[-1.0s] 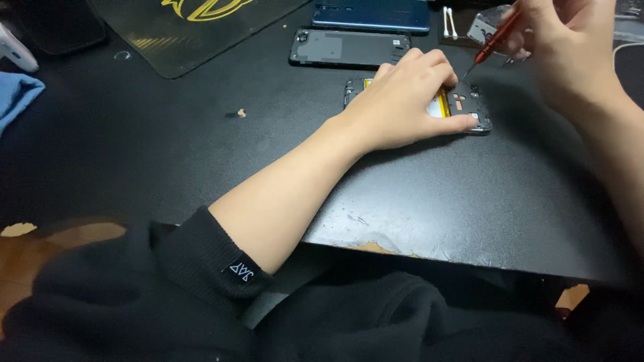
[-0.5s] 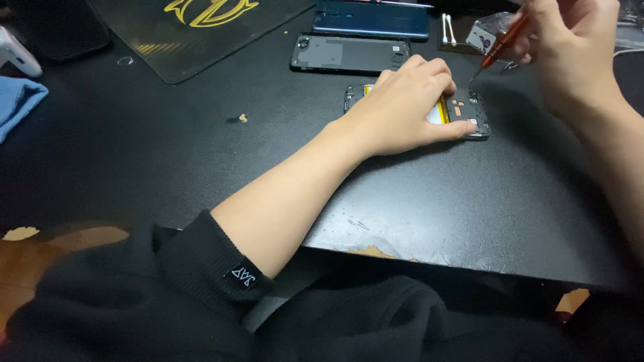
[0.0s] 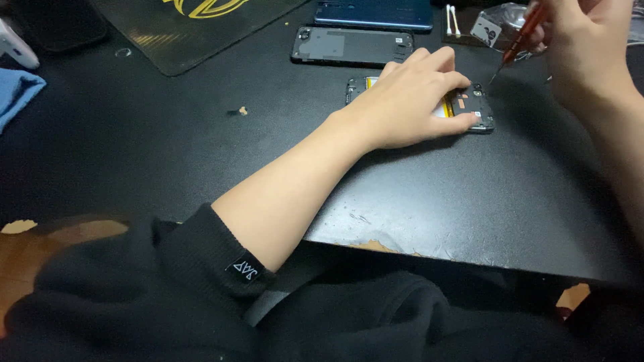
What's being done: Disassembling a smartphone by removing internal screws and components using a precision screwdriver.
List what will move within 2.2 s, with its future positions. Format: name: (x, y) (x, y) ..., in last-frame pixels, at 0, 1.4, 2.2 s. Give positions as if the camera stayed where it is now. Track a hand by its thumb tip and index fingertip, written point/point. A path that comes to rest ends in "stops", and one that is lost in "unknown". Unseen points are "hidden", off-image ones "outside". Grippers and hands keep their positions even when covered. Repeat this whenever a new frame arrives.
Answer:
red precision screwdriver: (523, 34) hidden (564, 5)
left hand: (477, 124)/(467, 94) (454, 111)/(470, 108) (469, 131)/(470, 107)

